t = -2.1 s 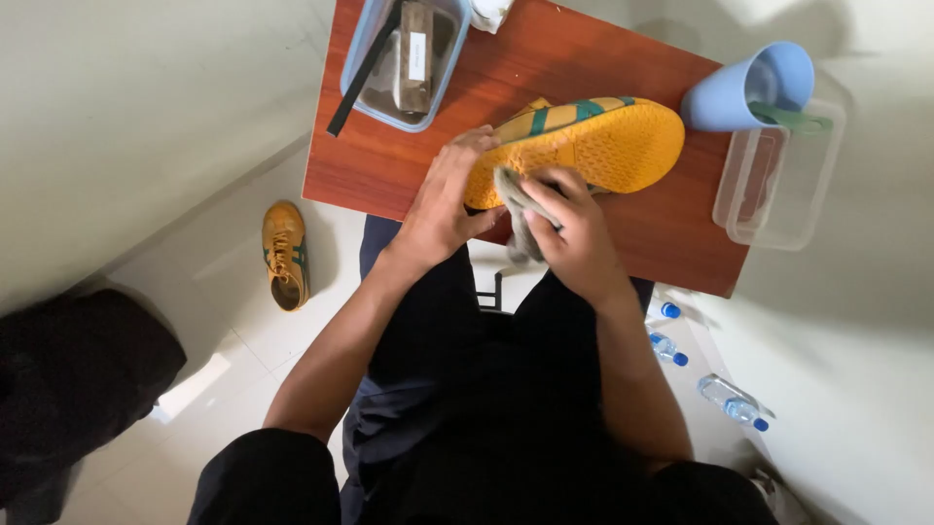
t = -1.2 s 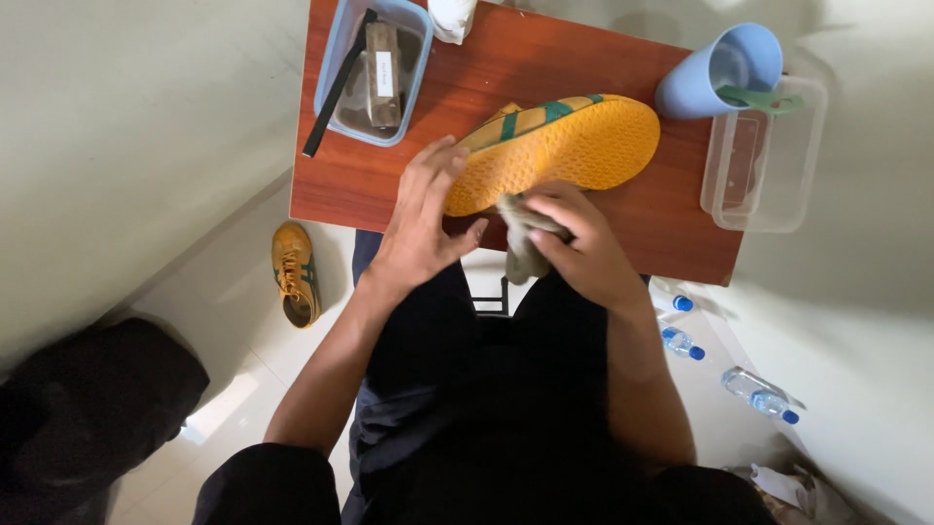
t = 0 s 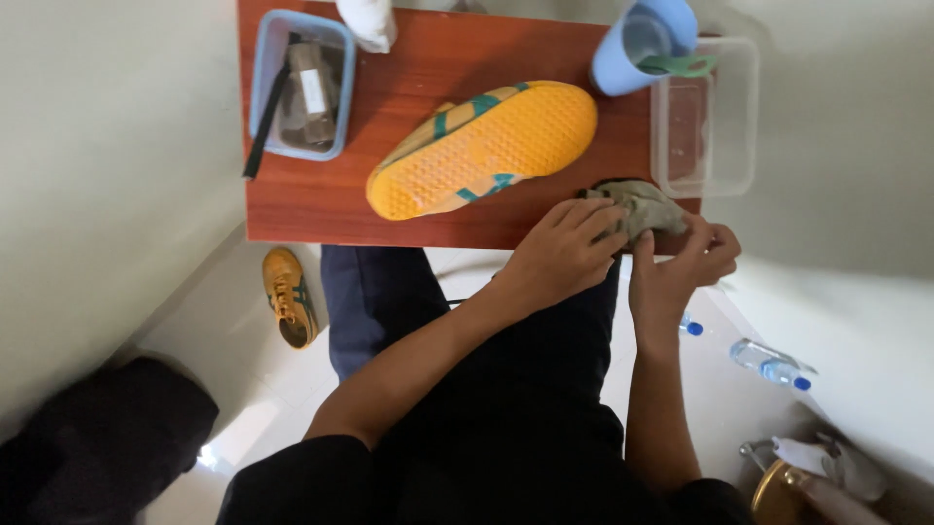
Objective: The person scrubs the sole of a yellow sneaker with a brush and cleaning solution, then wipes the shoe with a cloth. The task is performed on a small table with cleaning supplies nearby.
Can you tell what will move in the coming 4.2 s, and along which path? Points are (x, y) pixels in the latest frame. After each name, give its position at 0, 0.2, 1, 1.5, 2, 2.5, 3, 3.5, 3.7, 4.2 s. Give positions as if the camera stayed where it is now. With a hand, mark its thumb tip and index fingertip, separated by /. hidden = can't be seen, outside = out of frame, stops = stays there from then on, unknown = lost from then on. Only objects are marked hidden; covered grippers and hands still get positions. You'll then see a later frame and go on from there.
grey-green cloth: (636, 209) (609, 216) (516, 254) stops
brown wooden scrub brush: (311, 92) (311, 92) (316, 101) (296, 76) (321, 46) (333, 63) (321, 58) (322, 61) (320, 62) (346, 53)
black toothbrush: (270, 109) (270, 109) (270, 109) (270, 109) (270, 109) (270, 109) (270, 109) (270, 109) (270, 109) (277, 127)
left hand: (611, 248)/(622, 236) (578, 236)/(578, 218) (295, 159)/(285, 148) (301, 153)/(256, 121) (316, 141)/(268, 107) (335, 144)/(273, 92) (326, 116)/(297, 70) (315, 93)/(303, 52) (330, 100)/(295, 47) (359, 141)/(312, 122)
right hand: (644, 235)/(682, 222) (610, 218)/(641, 208) (344, 83)/(298, 77) (325, 85)/(300, 58) (333, 78)/(326, 74) (336, 96)/(320, 64) (327, 99)/(312, 76) (334, 99)/(333, 80) (345, 103)/(334, 82) (355, 88)/(345, 75)

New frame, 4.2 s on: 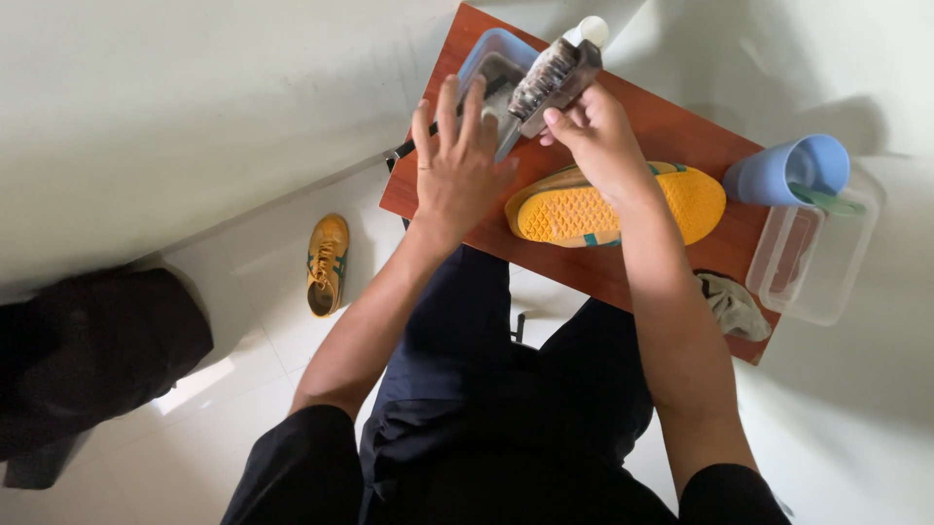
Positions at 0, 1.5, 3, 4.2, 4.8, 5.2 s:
brown wooden scrub brush: (555, 85) (550, 82) (540, 99) (758, 206) (888, 270) (824, 245)
left hand: (508, 157)/(481, 127) (482, 137)/(478, 140) (509, 119)/(496, 146) (712, 229)/(732, 190) (795, 309)/(804, 283) (763, 315)/(778, 295)
right hand: (543, 115)/(538, 101) (547, 117)/(544, 85) (538, 128)/(537, 105) (735, 237)/(755, 198) (859, 278)/(876, 280) (797, 257)/(830, 261)

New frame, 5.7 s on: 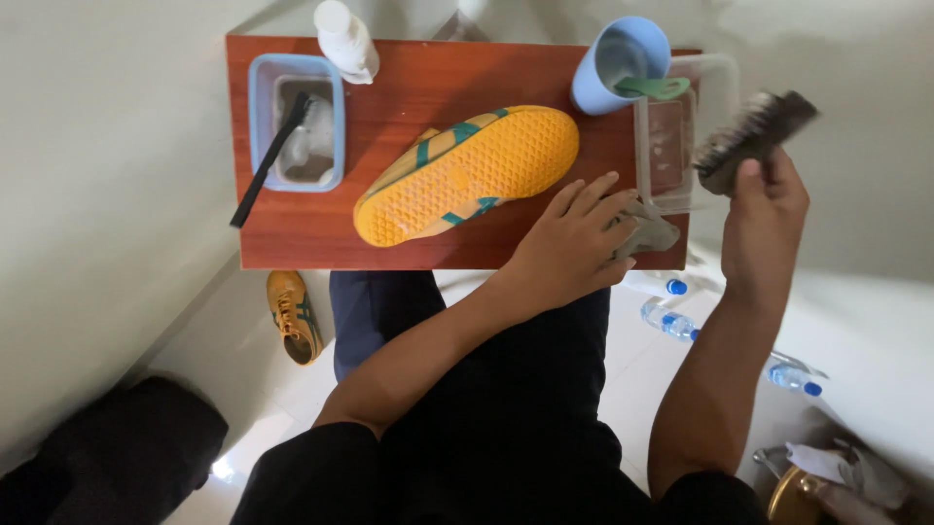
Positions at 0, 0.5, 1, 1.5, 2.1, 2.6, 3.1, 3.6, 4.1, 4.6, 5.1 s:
brown wooden scrub brush: (754, 140) (622, 195) (506, 171) (490, 157) (492, 163) (485, 144) (491, 169) (508, 198) (497, 146) (493, 127) (516, 188)
left hand: (629, 261)/(631, 226) (481, 231)/(472, 200) (452, 209)/(431, 155) (457, 201)/(421, 150) (464, 200)/(425, 144) (462, 197)/(429, 147) (451, 183)/(429, 145) (447, 180)/(428, 139) (450, 179)/(430, 138) (461, 185)/(428, 141) (450, 179)/(417, 136)
right hand: (748, 155)/(742, 127) (637, 205)/(633, 173) (503, 195)/(515, 147) (486, 180)/(498, 134) (486, 188)/(497, 141) (477, 161)/(488, 115) (486, 190)/(498, 145) (506, 216)/(511, 180) (493, 170)/(502, 123) (486, 149)/(498, 98) (519, 206)/(531, 171)

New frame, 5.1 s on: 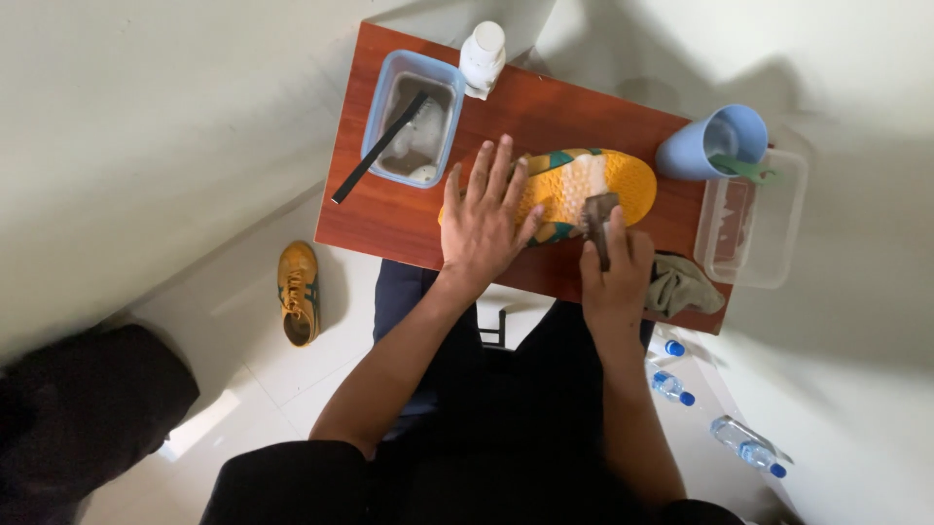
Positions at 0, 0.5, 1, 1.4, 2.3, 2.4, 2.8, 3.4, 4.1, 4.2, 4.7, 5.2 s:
brown wooden scrub brush: (600, 227) (590, 205) (596, 154) (597, 222) (582, 178) (581, 186) (602, 204) (611, 218) (593, 222) (610, 195) (585, 214) (591, 161)
right hand: (597, 244)/(619, 215) (587, 219)/(610, 189) (586, 175)/(607, 135) (592, 237)/(610, 204) (569, 192)/(590, 154) (567, 200)/(589, 164) (592, 213)/(617, 181) (604, 230)/(627, 197) (591, 237)/(607, 202) (605, 210)/(625, 173) (577, 229)/(596, 191) (584, 181)/(604, 140)

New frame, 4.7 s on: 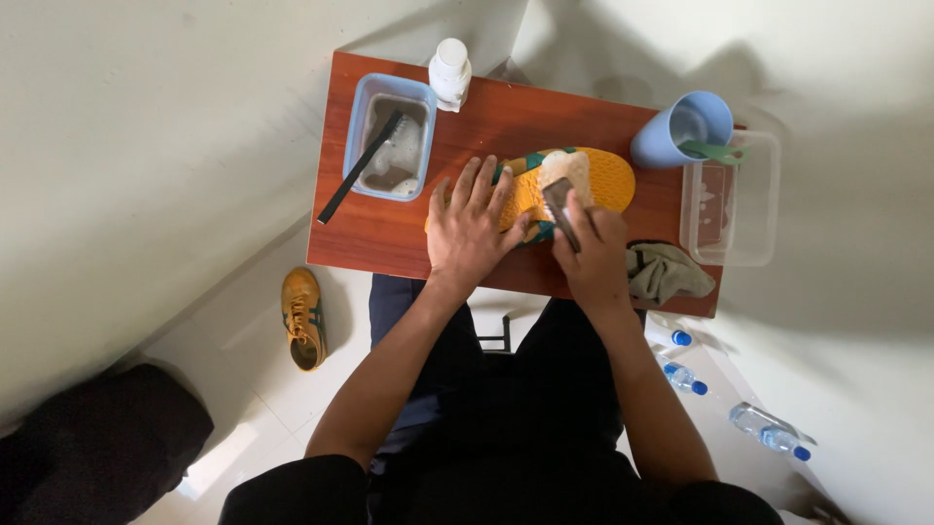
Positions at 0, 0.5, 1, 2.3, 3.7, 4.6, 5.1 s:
brown wooden scrub brush: (563, 211) (564, 160) (591, 192) (559, 191) (585, 161) (574, 211) (581, 166)
right hand: (558, 227)/(572, 189) (559, 180)/(574, 139) (584, 205)/(603, 167) (548, 211)/(563, 173) (580, 181)/(596, 139) (570, 223)/(582, 188) (572, 187)/(590, 142)

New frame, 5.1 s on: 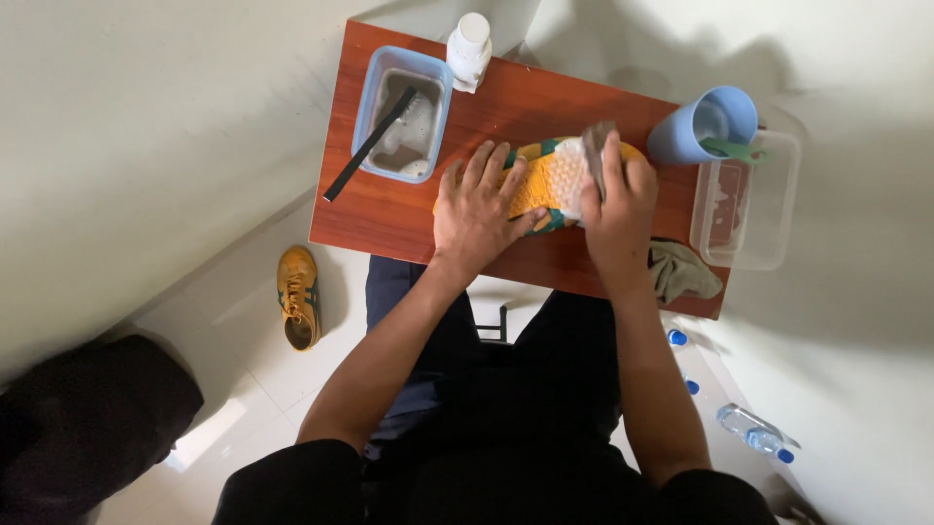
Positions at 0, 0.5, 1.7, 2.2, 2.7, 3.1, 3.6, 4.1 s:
yellow sneaker with green stripes: (541, 185) (543, 186) (544, 190) (550, 192) (550, 194) (548, 199) stops
brown wooden scrub brush: (598, 157) (598, 147) (601, 172) (596, 222) (596, 196) (597, 207) (610, 176) (599, 206)
right hand: (587, 179)/(610, 133) (587, 168)/(611, 125) (587, 188)/(610, 149) (583, 231)/(608, 197) (584, 215)/(607, 170) (582, 225)/(607, 185) (593, 196)/(621, 152) (586, 226)/(611, 185)

